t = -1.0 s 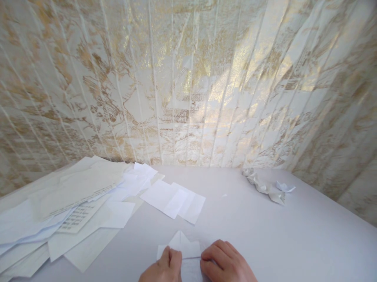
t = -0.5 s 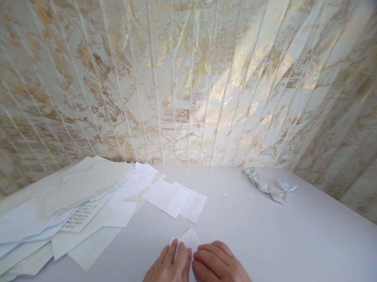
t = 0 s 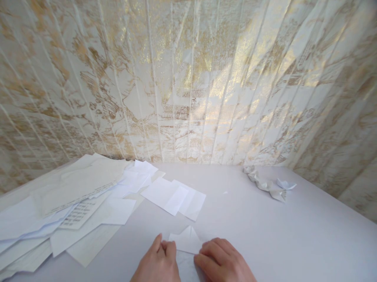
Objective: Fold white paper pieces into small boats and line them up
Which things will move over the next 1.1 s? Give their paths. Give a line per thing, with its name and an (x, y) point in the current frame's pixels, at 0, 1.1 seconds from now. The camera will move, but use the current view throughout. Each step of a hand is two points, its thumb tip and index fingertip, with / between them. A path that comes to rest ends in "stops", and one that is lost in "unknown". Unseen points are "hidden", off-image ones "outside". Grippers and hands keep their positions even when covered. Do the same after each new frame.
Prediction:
partly folded white paper boat: (188, 242) (196, 238)
left hand: (164, 257)/(170, 256) (182, 242)/(193, 239)
right hand: (202, 259)/(198, 265) (205, 248)/(202, 252)

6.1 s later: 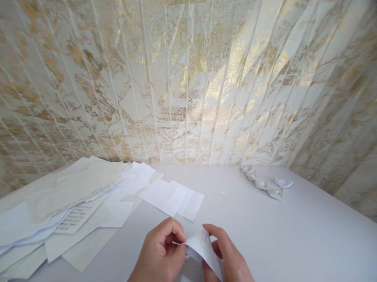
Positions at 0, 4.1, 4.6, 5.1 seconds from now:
partly folded white paper boat: (202, 248) (193, 256) (201, 259) (203, 249)
left hand: (185, 245)/(181, 246) (193, 234)/(181, 246) (204, 261)/(186, 264) (200, 266)/(199, 239)
right hand: (212, 261)/(205, 231) (209, 279)/(201, 241) (206, 269)/(200, 249) (205, 250)/(201, 249)

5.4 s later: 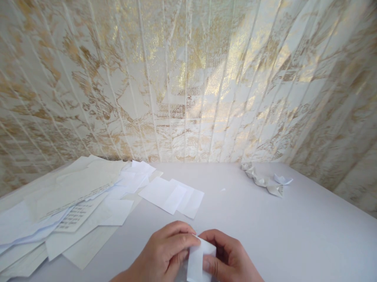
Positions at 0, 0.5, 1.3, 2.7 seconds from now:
partly folded white paper boat: (199, 256) (199, 247) (198, 243) (198, 249)
left hand: (186, 248)/(201, 247) (187, 240)/(188, 241) (190, 240)/(187, 231) (198, 236)/(192, 251)
right hand: (201, 259)/(196, 246) (204, 248)/(205, 230) (217, 249)/(200, 243) (201, 255)/(192, 239)

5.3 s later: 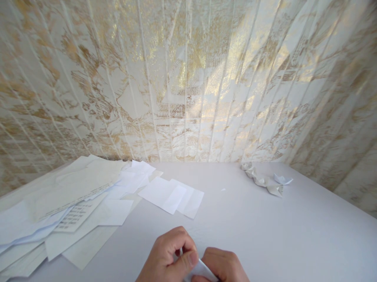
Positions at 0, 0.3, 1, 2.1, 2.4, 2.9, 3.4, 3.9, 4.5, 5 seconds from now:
partly folded white paper boat: (202, 270) (205, 244) (205, 247) (204, 249) (202, 245) (197, 246) (202, 243) (202, 238) (199, 236) (197, 234)
left hand: (198, 248)/(190, 268) (208, 268)/(200, 260) (210, 257)/(203, 268) unknown

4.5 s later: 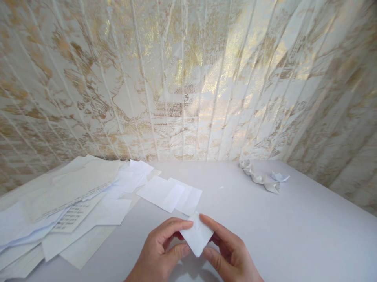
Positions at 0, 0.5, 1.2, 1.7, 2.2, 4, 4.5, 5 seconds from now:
partly folded white paper boat: (197, 234) (195, 232) (201, 241) (195, 247) (189, 244) hidden (200, 272) (200, 264)
left hand: (188, 245)/(193, 228) (188, 238)/(185, 234) (199, 246)/(197, 235) (205, 257)/(200, 268) (192, 240)/(200, 237) unknown
right hand: (208, 249)/(200, 219) (204, 249)/(201, 218) (204, 238)/(200, 250) (212, 245)/(199, 223) (212, 247)/(195, 228) unknown

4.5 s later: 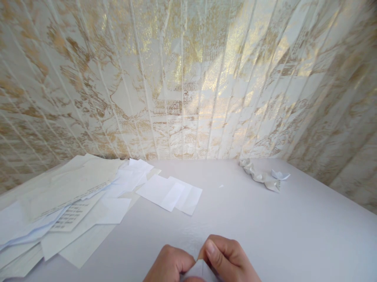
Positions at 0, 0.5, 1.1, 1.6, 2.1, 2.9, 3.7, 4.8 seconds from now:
partly folded white paper boat: (200, 271) (200, 263) (204, 248) (194, 247) (197, 246) (202, 262) (207, 255) (202, 248)
right hand: (203, 244)/(207, 272) (203, 242)/(211, 259) (210, 225)/(212, 237) (205, 234)/(201, 235) unknown

